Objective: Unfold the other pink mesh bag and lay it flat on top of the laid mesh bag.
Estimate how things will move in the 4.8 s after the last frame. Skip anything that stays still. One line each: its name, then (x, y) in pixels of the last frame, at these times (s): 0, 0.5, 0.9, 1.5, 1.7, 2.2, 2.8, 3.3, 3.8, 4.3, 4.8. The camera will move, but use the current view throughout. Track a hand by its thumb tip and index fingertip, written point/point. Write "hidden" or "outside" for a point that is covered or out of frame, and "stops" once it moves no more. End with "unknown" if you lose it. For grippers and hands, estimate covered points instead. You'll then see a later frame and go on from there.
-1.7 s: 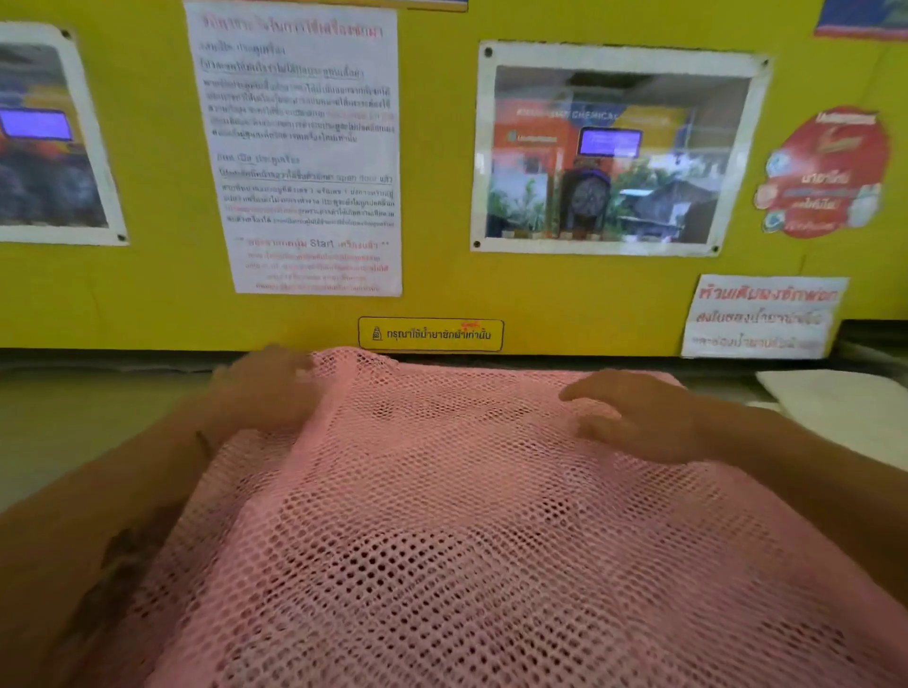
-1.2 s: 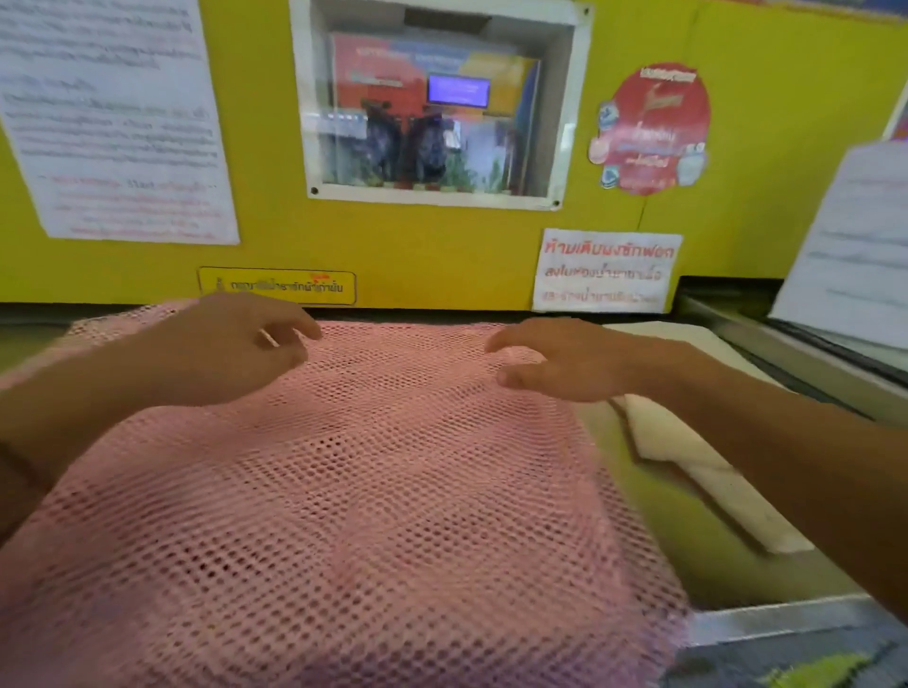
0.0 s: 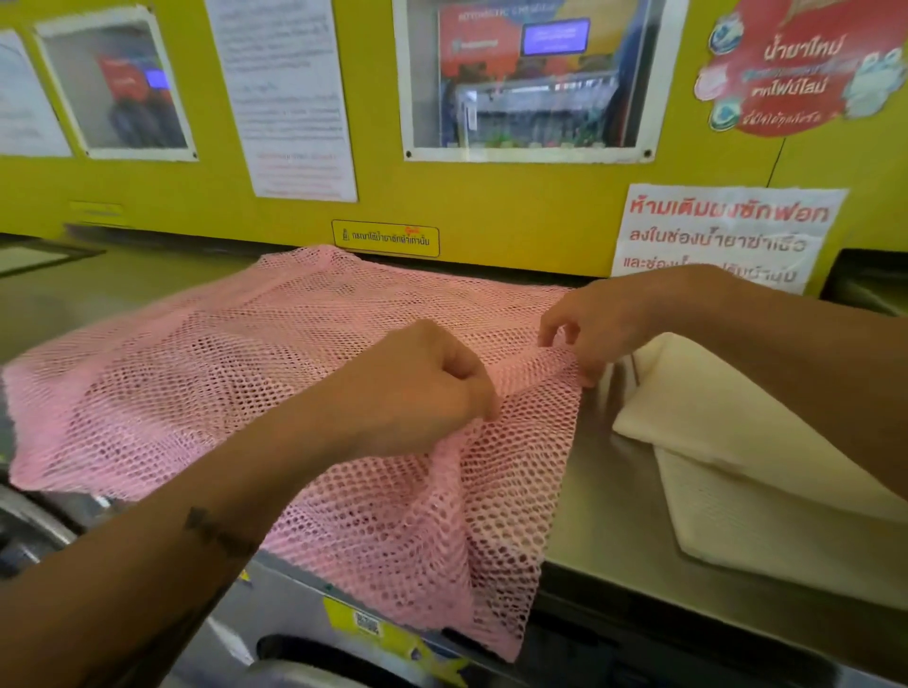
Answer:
pink mesh bag: (291, 369) (324, 345) (329, 374) (302, 401) (307, 373) (304, 396) (187, 349) (93, 321) (82, 281) (92, 291) (205, 231)
left hand: (497, 394)/(499, 423) (500, 449)/(556, 443) (508, 475)/(545, 449) (481, 505)/(494, 478) (458, 450)/(507, 441) (548, 471)/(569, 388) (361, 386)/(420, 378) (66, 300)/(118, 259) (100, 281)/(120, 238) (176, 320)/(213, 289) (212, 271)/(250, 263)
right hand: (579, 378)/(536, 348) (583, 384)/(536, 353) (583, 380)/(539, 350) (581, 379)/(539, 354) (583, 381)/(539, 354) (580, 375)/(542, 352) (524, 292)/(521, 286) (344, 219)/(335, 215) (270, 222)/(261, 199) (240, 304)/(276, 281) (354, 271)/(358, 252)

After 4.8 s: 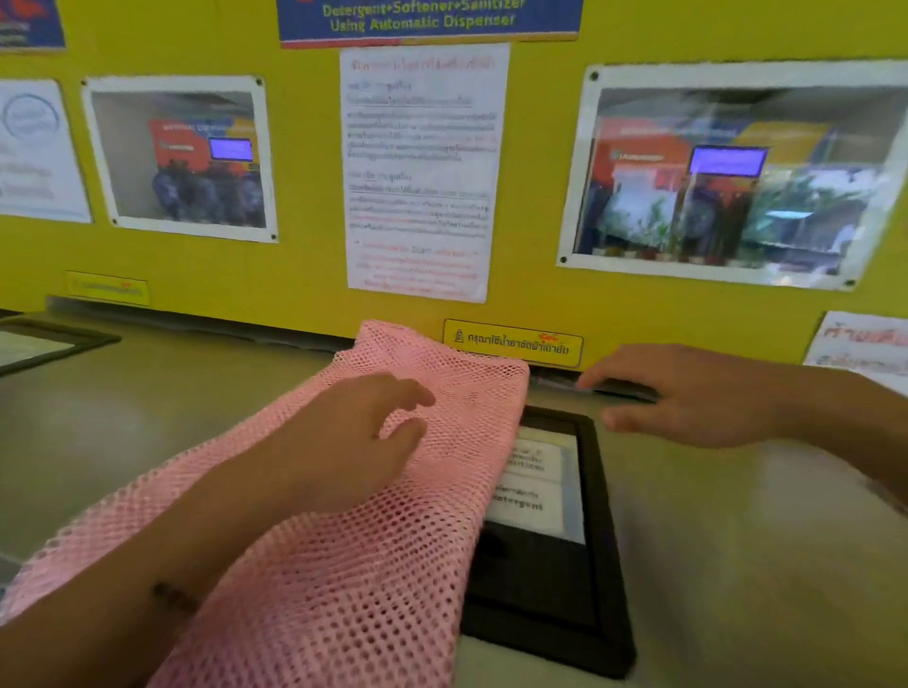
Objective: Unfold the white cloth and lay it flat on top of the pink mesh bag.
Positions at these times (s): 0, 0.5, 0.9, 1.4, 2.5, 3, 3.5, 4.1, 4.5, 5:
pink mesh bag: (348, 532) (348, 532) (348, 532) (348, 532) (348, 532) (348, 532) (348, 532) (348, 532) (348, 532) outside
white cloth with shirt print: (858, 383) outside outside outside outside (864, 550) (371, 497) (316, 542) (208, 609) (254, 567)
left hand: (424, 419)/(440, 397) outside (854, 533)/(854, 502) (721, 486)/(751, 474) (757, 525)/(730, 477) (716, 432)/(693, 416) (234, 414)/(249, 370) (230, 524)/(258, 486) outside/(155, 540) outside/(153, 559)
right hand: (597, 416)/(570, 383) outside outside (893, 551)/(828, 491) (907, 503)/(889, 478) (834, 393)/(790, 382) (434, 351)/(421, 332) (409, 418)/(387, 399) outside/(196, 541) outside/(141, 601)

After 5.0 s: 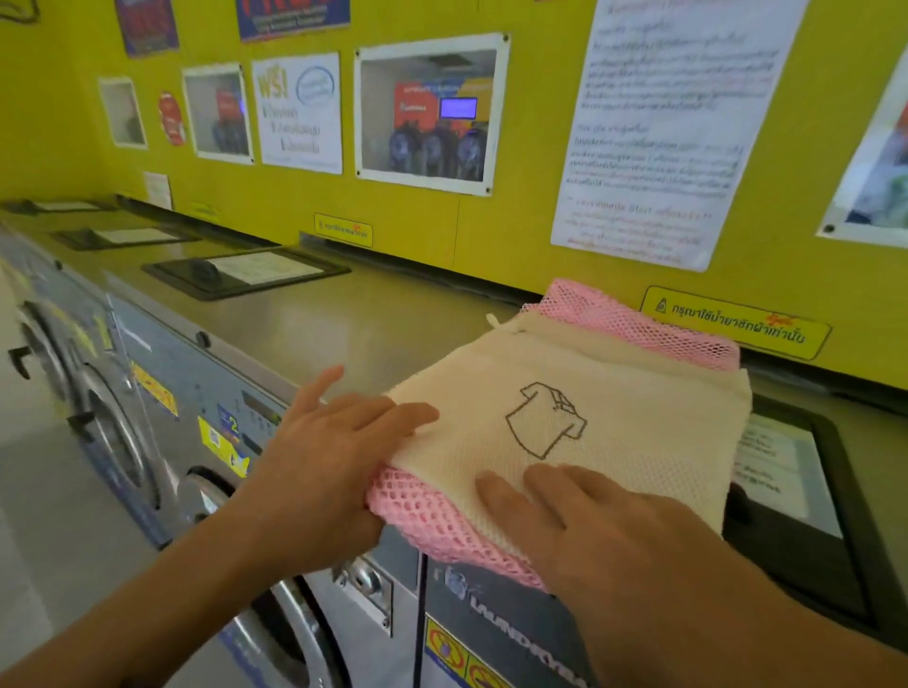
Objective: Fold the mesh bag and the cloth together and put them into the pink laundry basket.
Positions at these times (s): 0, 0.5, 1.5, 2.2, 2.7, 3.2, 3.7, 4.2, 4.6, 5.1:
pink mesh bag: (447, 525) (621, 345) (599, 355) (571, 371) (603, 373) (614, 372) (304, 461) outside outside outside
white cloth with shirt print: (575, 433) (657, 269) (495, 310) (660, 448) (617, 444) (583, 448) (336, 628) outside outside outside
left hand: (388, 526)/(429, 426) (489, 290)/(501, 287) (595, 363)/(565, 329) (505, 308)/(501, 287) (529, 339)/(484, 325) (507, 379)/(524, 317) (94, 483)/(99, 358) outside outside outside
right hand: (530, 568)/(457, 442) (674, 335)/(630, 304) (616, 345)/(612, 331) (622, 370)/(617, 332) (623, 343)/(625, 299) (651, 360)/(606, 315) (413, 369)/(356, 310) outside outside outside

